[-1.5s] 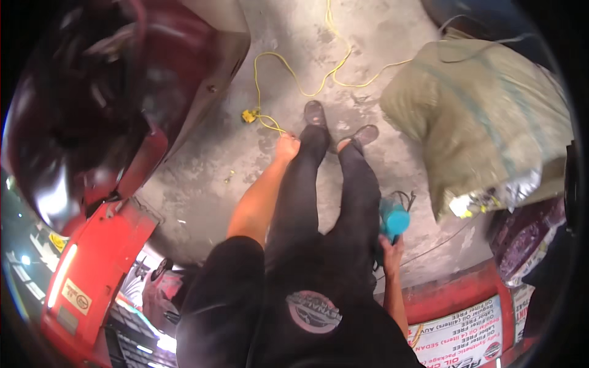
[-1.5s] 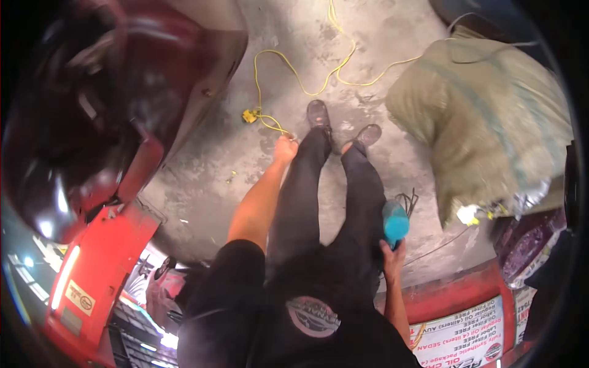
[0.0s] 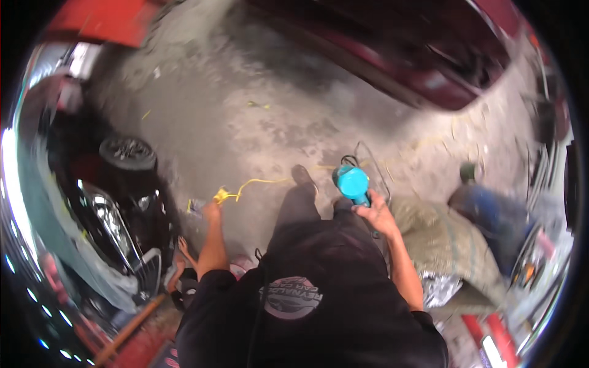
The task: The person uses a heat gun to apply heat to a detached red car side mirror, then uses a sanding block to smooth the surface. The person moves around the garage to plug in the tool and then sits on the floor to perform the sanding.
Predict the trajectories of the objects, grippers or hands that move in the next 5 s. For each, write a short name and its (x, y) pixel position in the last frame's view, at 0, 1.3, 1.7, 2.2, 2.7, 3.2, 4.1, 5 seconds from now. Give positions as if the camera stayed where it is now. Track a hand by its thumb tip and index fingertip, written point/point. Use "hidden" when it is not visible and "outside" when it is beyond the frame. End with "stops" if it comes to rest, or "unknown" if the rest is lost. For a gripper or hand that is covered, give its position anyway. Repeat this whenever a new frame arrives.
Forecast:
teal heat gun: (352, 183) (126, 63) (99, 52) (82, 56) (72, 61) (71, 58) (69, 48) (63, 57)
yellow extension cord with socket: (222, 195) (199, 179) (129, 136) (80, 104) (88, 95) (83, 91) (75, 73) (70, 68)
left hand: (216, 200)/(217, 202) (197, 185)/(196, 190) (124, 140)/(126, 142) (77, 110)/(79, 110) (85, 99)/(87, 99) (81, 95)/(82, 95) (74, 74)/(75, 75) (72, 66)/(73, 66)
right hand: (356, 208)/(359, 193) (128, 64)/(134, 61) (100, 52)/(104, 50) (84, 54)/(86, 54) (73, 62)/(75, 61) (71, 59)/(73, 58) (68, 50)/(69, 49) (63, 55)/(64, 55)

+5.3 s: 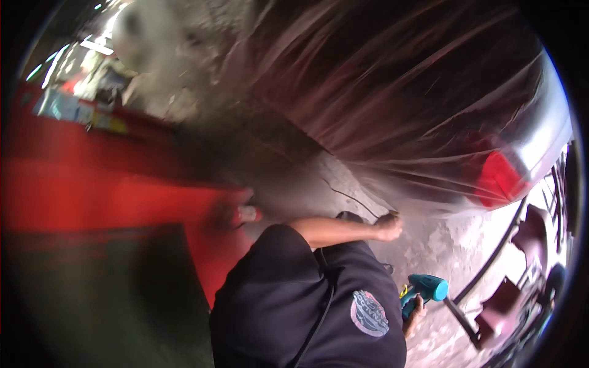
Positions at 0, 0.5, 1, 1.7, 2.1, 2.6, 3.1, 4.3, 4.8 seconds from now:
teal heat gun: (426, 289) (433, 286) (447, 282) (469, 308) (497, 303) (516, 312) (529, 321) (526, 316) (532, 306)
yellow extension cord with socket: (392, 214) (412, 233) (456, 320) (466, 358) (483, 333) (509, 312) (524, 319) (515, 318) (514, 270)
crumpled yellow masking tape: (404, 292) hidden hidden hidden hidden (476, 311) (491, 321) (486, 322) (516, 280)
left hand: (393, 235)/(388, 233) (413, 247)/(407, 247) (443, 332)/(437, 329) (462, 348)/(459, 352) (485, 328)/(484, 334) (413, 312)/(417, 301) (369, 276)/(367, 282) (410, 304)/(407, 302) (403, 271)/(403, 263)
right hand: (420, 296)/(418, 294) (426, 296)/(426, 291) (453, 306)/(444, 300) (460, 331)/(458, 316) (472, 331)/(473, 313) (501, 331)/(503, 312) (515, 336)/(519, 319) (514, 328)/(514, 316) (519, 309)/(520, 299)

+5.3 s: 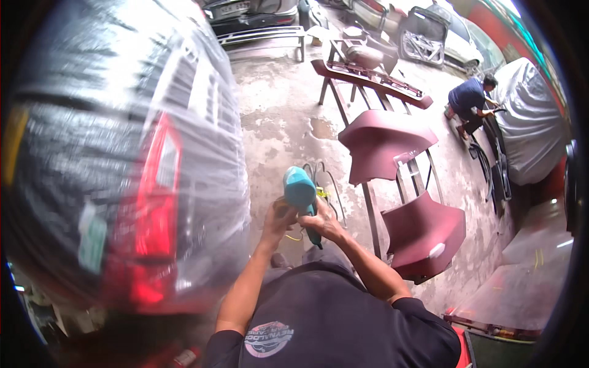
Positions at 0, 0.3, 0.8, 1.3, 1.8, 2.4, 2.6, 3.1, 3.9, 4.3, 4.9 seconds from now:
teal heat gun: (300, 191) (301, 139) (295, 73) (280, 73) (278, 83) stops
yellow extension cord with socket: (283, 211) (272, 160) (253, 122) (249, 114) (253, 115) (254, 108) (255, 110) (255, 107) (259, 104) (259, 100) (259, 98)
crumpled yellow masking tape: (321, 192) hidden hidden hidden (284, 75) (279, 91) stops
left hand: (296, 207)/(290, 197) (276, 161)/(272, 157) (254, 123)/(251, 123) (252, 117)/(249, 123) (254, 119)/(250, 129) (255, 115)/(251, 121) (255, 118)/(252, 123) (255, 114)/(250, 120) (254, 111)/(257, 116) (254, 108)/(259, 112) (256, 106)/(258, 109)
right hand: (301, 219)/(300, 200) (302, 158)/(301, 151) (296, 84)/(296, 87) (281, 78)/(285, 82) (283, 90)/(283, 88) (281, 97)/(282, 96) (293, 81)/(293, 83) (296, 101)/(297, 97) (275, 100)/(275, 101) (269, 105)/(271, 108) (267, 106)/(269, 110)

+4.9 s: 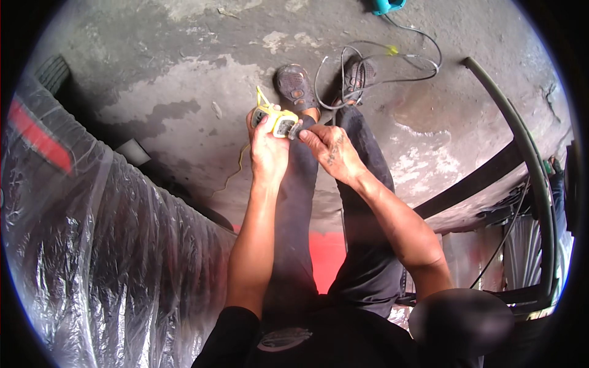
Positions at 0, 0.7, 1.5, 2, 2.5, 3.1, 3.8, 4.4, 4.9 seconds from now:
yellow extension cord with socket: (276, 121) (236, 84) (230, 61) stops
crumpled yellow masking tape: (392, 51) (392, 51) (392, 51) (392, 51) (375, 47) (382, 86) (403, 94) (431, 89) (455, 86)
left hand: (259, 118)/(268, 106) (223, 74)/(225, 75) (326, 88)/(324, 79) (376, 135)/(376, 118) (349, 81)/(351, 79) (339, 86)/(348, 86) (303, 95)/(316, 96) (309, 100)/(295, 97) (311, 109)/(309, 101)
right hand: (304, 134)/(309, 142) (391, 63)/(392, 65) (394, 62)/(396, 56) (387, 121)/(383, 135) (377, 65)/(377, 64) (364, 87)/(359, 90) (406, 88)/(402, 82) (431, 102)/(430, 94) (463, 105)/(465, 119)

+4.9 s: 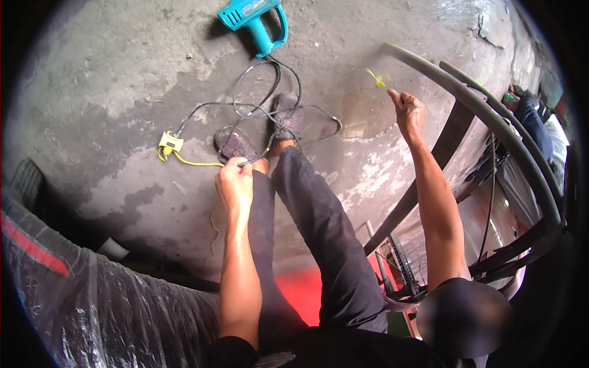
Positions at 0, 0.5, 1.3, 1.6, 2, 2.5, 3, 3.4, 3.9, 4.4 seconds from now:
crumpled yellow masking tape: (377, 80) (344, 53) stops
left hand: (249, 166)/(245, 159) (273, 164)/(270, 163) (293, 156)/(292, 152) (296, 155)/(294, 152) (290, 146)/(295, 150) (220, 138)/(217, 130) (286, 139)/(284, 131) (276, 168)/(289, 180) (252, 224)/(265, 235) (204, 238)/(201, 229)
right hand: (393, 94)/(401, 106) (295, 147)/(289, 136) (304, 141)/(300, 140) (303, 143)/(304, 146) (333, 137)/(331, 138) (369, 123)/(362, 119) (301, 112)/(296, 117) (256, 126)/(255, 131) (247, 146)/(240, 149) (329, 97)/(323, 102)

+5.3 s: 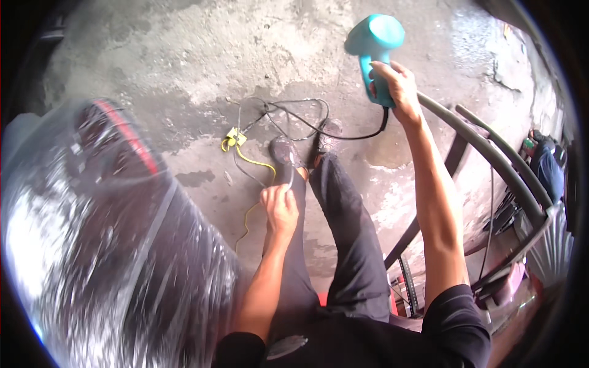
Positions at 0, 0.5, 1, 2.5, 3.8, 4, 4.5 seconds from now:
left hand: (289, 193)/(287, 187) (428, 220)/(452, 195) outside/(453, 354) unknown

